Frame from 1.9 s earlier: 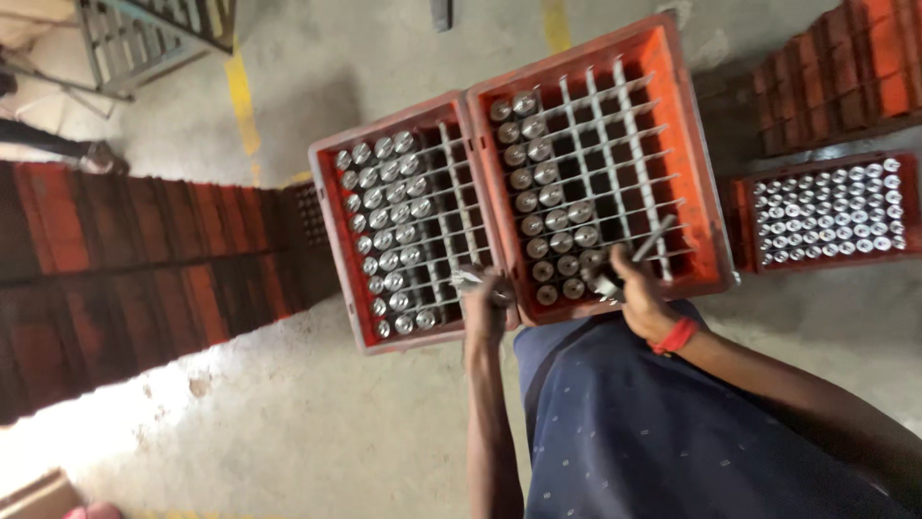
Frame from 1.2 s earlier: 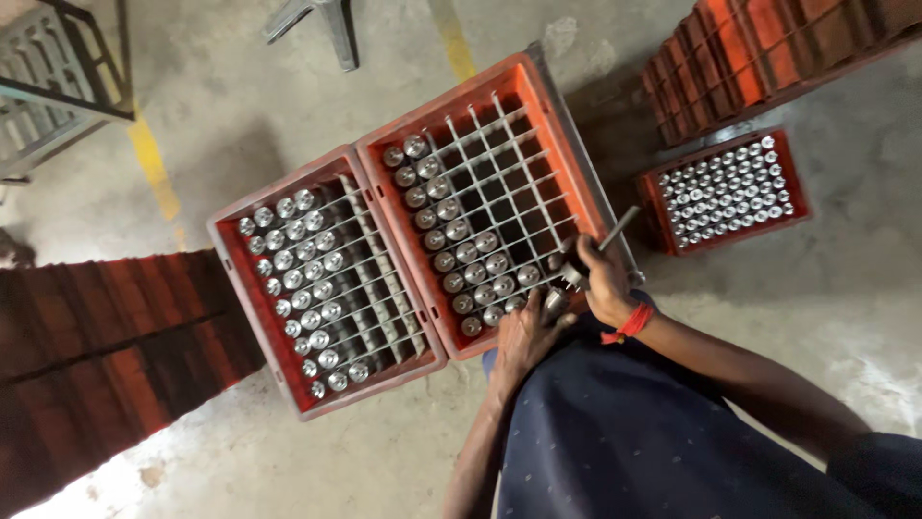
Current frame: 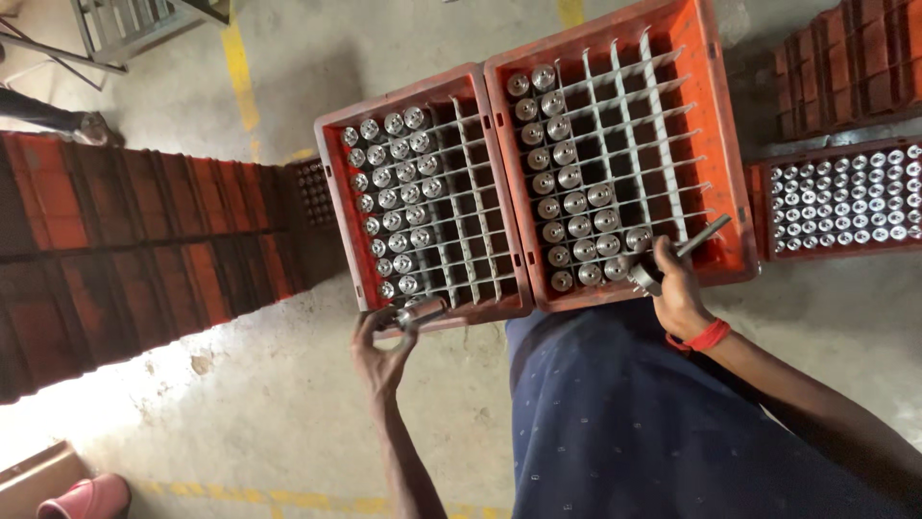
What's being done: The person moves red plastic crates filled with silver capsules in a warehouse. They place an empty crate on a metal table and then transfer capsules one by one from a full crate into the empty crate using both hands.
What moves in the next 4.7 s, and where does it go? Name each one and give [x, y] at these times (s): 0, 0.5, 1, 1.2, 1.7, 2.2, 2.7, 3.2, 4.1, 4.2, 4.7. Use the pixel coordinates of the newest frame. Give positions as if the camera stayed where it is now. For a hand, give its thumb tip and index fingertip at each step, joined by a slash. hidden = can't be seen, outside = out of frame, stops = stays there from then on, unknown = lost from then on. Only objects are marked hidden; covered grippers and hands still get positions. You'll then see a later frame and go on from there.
metal gauge tool with rod handle: [666, 262] [650, 244] [744, 228] [755, 229] [711, 245] [644, 260] [681, 264] [749, 231] [691, 261] [678, 263] [658, 245]
silver capsule: [419, 310] [614, 281] [687, 262] [698, 254] [703, 253] stops
silver capsule: [408, 284] [408, 284] [408, 284] [408, 284] [409, 286] [448, 275] [646, 288] [670, 233] stops
silver capsule: [413, 308] [413, 308] [413, 308] [413, 308] [413, 308] [413, 308] [413, 308] [413, 308] [395, 321] [391, 329] [621, 281]
left hand: [415, 321]/[397, 307] [619, 297]/[609, 273] [672, 281]/[686, 252] [656, 283]/[678, 267] [422, 286]/[399, 283] [473, 267]/[470, 269] [652, 306]/[638, 281] [641, 273]/[656, 231] [398, 336]/[379, 328] [390, 338]/[368, 320] [627, 298]/[615, 266]
right hand: [661, 238]/[647, 240] [643, 229]/[624, 239] [757, 198]/[728, 208] [772, 207]/[743, 212] [722, 219]/[704, 224] [643, 235]/[627, 237] [661, 246]/[644, 260] [762, 205]/[735, 213] [695, 234]/[679, 238] [679, 237]/[664, 246] [650, 225]/[628, 241]

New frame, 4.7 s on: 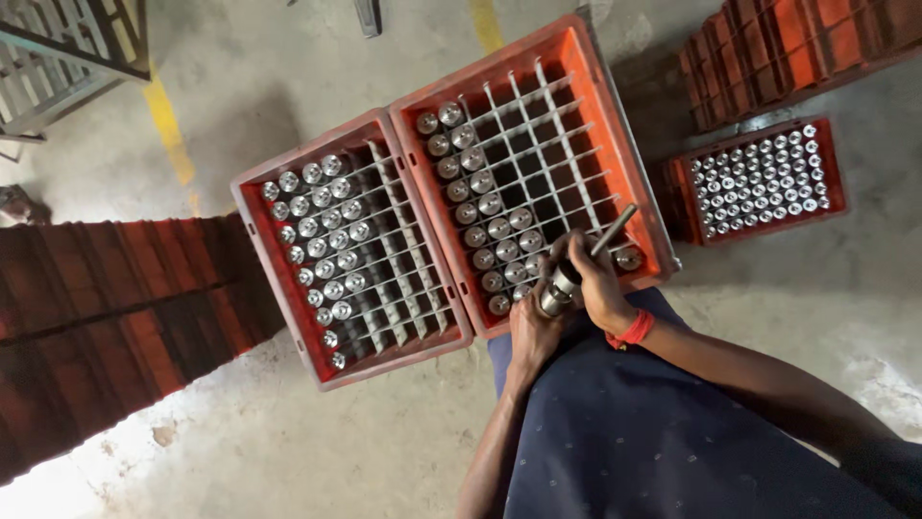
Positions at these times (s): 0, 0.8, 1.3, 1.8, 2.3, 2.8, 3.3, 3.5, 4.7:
metal gauge tool with rod handle: [585, 257] [674, 233] [627, 241] [576, 265] [610, 274] [676, 232] [659, 264] [617, 268] [631, 250]
silver capsule: [556, 296] [617, 237] stops
silver capsule: [331, 339] [331, 339] [333, 338] [409, 308] [585, 300] [552, 237] stops
silver capsule: [339, 360] [339, 360] [339, 360] [339, 360] [339, 360] [339, 360] [339, 360] [343, 356] [602, 282]
left hand: [569, 308]/[554, 278] [564, 278]/[564, 258] [355, 327]/[333, 321] [443, 295]/[438, 299] [605, 315]/[586, 286] [551, 277]/[557, 234] [365, 361]/[340, 355] [364, 349]/[342, 343] [620, 303]/[600, 267]
right hand: [574, 238]/[557, 256] [689, 211]/[668, 217] [636, 221]/[622, 229] [575, 245]/[562, 251] [593, 255]/[577, 270] [686, 205]/[663, 216] [666, 233]/[646, 248] [618, 242]/[603, 252] [627, 223]/[610, 236]

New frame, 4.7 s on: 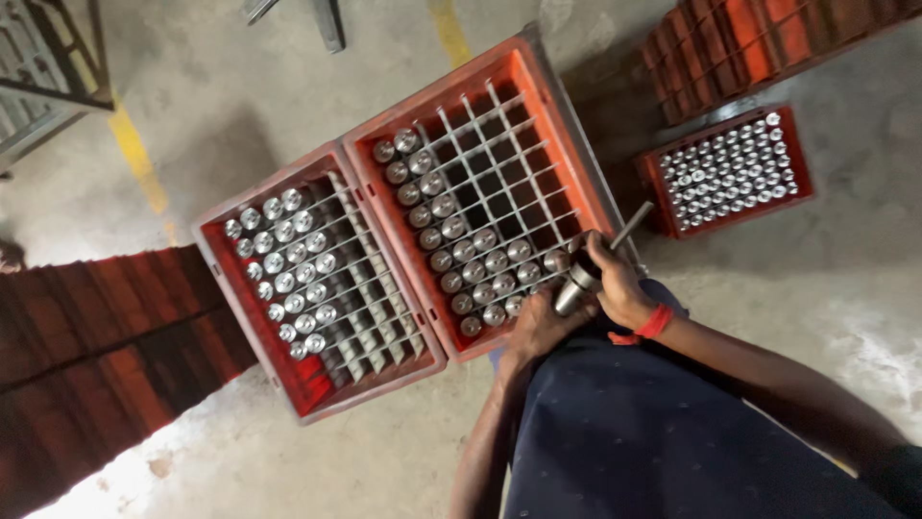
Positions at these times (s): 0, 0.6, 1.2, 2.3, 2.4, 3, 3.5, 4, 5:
metal gauge tool with rod handle: [599, 258] [643, 253] [594, 271] [645, 230] [651, 233] [599, 262] [559, 282] [558, 276] [640, 248]
silver capsule: [571, 296] [544, 238] stops
silver capsule: [316, 343] [316, 343] [306, 365] [562, 237] [564, 230] stops
silver capsule: [298, 349] [298, 349] [298, 349] [298, 349] [298, 349] [303, 348] [334, 358] [535, 306] [509, 228]
left hand: [593, 313]/[572, 276] [461, 297]/[458, 283] [316, 366]/[293, 359] [562, 264]/[553, 225] [557, 261]/[566, 226] [329, 341]/[295, 341] [361, 332]/[351, 346] [556, 315]/[540, 299] [368, 301]/[350, 290]
right hand: [594, 232]/[578, 246] [660, 223]/[633, 233] [593, 244]/[581, 250] [657, 203]/[638, 214] [661, 208]/[640, 218] [610, 228]/[594, 245] [544, 264]/[539, 264] [529, 272]/[525, 267] [650, 215]/[631, 227]

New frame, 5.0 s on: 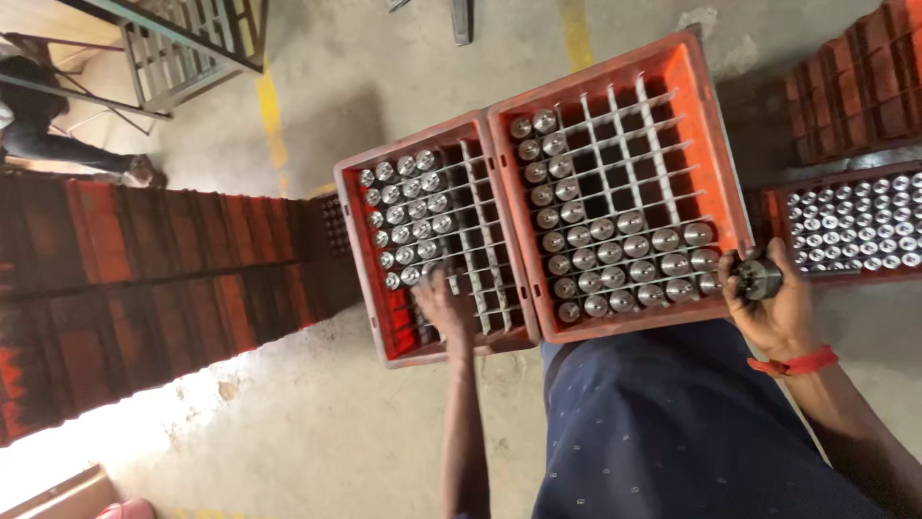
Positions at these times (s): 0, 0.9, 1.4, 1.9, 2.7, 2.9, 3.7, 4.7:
metal gauge tool with rod handle: [758, 277] [637, 277] [691, 266] [735, 266] [680, 299] [652, 285] [701, 272] [784, 271]
silver capsule: [432, 270] [577, 305] [655, 296] [658, 215] stops
silver capsule: [411, 275] [411, 275] [411, 275] [411, 275] [403, 301] [489, 289] [667, 298] [690, 206]
left hand: [460, 274]/[447, 260] [593, 313]/[586, 304] [667, 320]/[655, 293] [610, 260]/[623, 236] [412, 306]/[390, 296] [511, 283]/[510, 289] [674, 316]/[662, 299] [423, 282]/[401, 273]
right hand: [777, 244]/[752, 253] [617, 263]/[612, 257] [671, 250]/[669, 243] [728, 246]/[726, 242] [666, 275]/[655, 283] [637, 270]/[632, 269] [667, 259]/[663, 256] [805, 241]/[783, 257]

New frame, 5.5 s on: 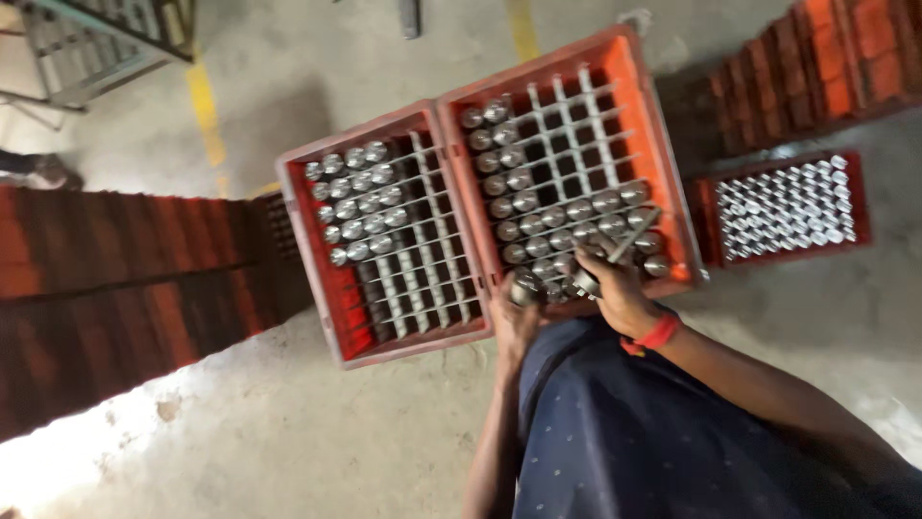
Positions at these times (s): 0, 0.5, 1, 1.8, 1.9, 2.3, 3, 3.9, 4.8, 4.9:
metal gauge tool with rod handle: [601, 267] [655, 264] [684, 254] [647, 271] [642, 274] [585, 246] [657, 213] [651, 246] [625, 241] [649, 219]
silver capsule: [523, 291] [639, 299] [543, 195] stops
silver capsule: [380, 244] [380, 244] [380, 244] [374, 257] [365, 271] [546, 281] [574, 189] stops
silver capsule: [359, 249] [359, 249] [359, 249] [359, 249] [359, 249] [359, 249] [359, 249] [358, 262] [603, 268] [600, 241]
left hand: [541, 289]/[534, 283] [654, 320]/[640, 297] [539, 218]/[540, 196] [391, 267]/[367, 261] [374, 279]/[353, 271] [558, 287]/[550, 276] [563, 219]/[566, 180] [370, 269]/[343, 265] [614, 292]/[600, 266] [607, 265]/[588, 238]
right hand: [582, 253]/[580, 246] [623, 262]/[620, 257] [675, 237]/[674, 232] [628, 262]/[629, 253] [625, 264]/[624, 256] [561, 237]/[557, 230] [643, 198]/[640, 193] [629, 236]/[628, 231] [601, 233]/[597, 227] [635, 206]/[631, 197]

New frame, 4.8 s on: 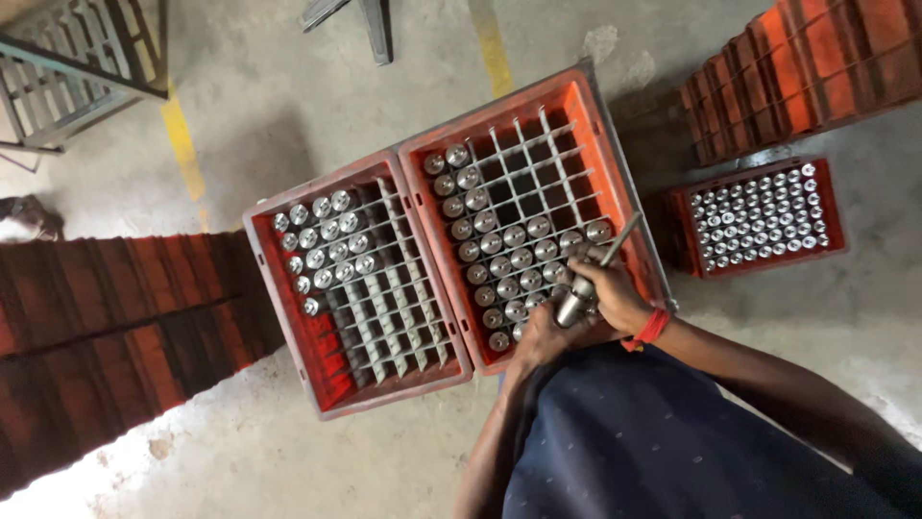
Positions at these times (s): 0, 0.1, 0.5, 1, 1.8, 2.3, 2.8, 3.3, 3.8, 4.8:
metal gauge tool with rod handle: [598, 270] [621, 246] [638, 252] [639, 262] [575, 271] [627, 241] [652, 259] [631, 268] [570, 265] [620, 256]
silver capsule: [573, 306] [569, 278] [564, 218] stops
silver capsule: [311, 306] [311, 306] [311, 306] [313, 304] [551, 306] [562, 273] [593, 208] stops
silver capsule: [364, 264] [364, 264] [364, 264] [364, 264] [364, 264] [364, 264] [364, 264] [365, 269] [525, 301] [513, 216]
left hand: [589, 323]/[575, 295] [581, 295]/[562, 268] [536, 258]/[550, 227] [327, 299]/[309, 298] [567, 317]/[557, 300] [579, 284]/[560, 260] [510, 260]/[506, 244] [382, 265]/[361, 266] [539, 303]/[530, 288] [467, 249]/[467, 234]
right hand: [574, 262]/[571, 256] [607, 233]/[602, 224] [623, 244]/[621, 236] [624, 249]/[621, 245] [550, 261]/[547, 255] [616, 224]/[614, 214] [650, 239]/[645, 230] [616, 258]/[612, 250] [547, 257]/[543, 248] [602, 254]/[600, 242]

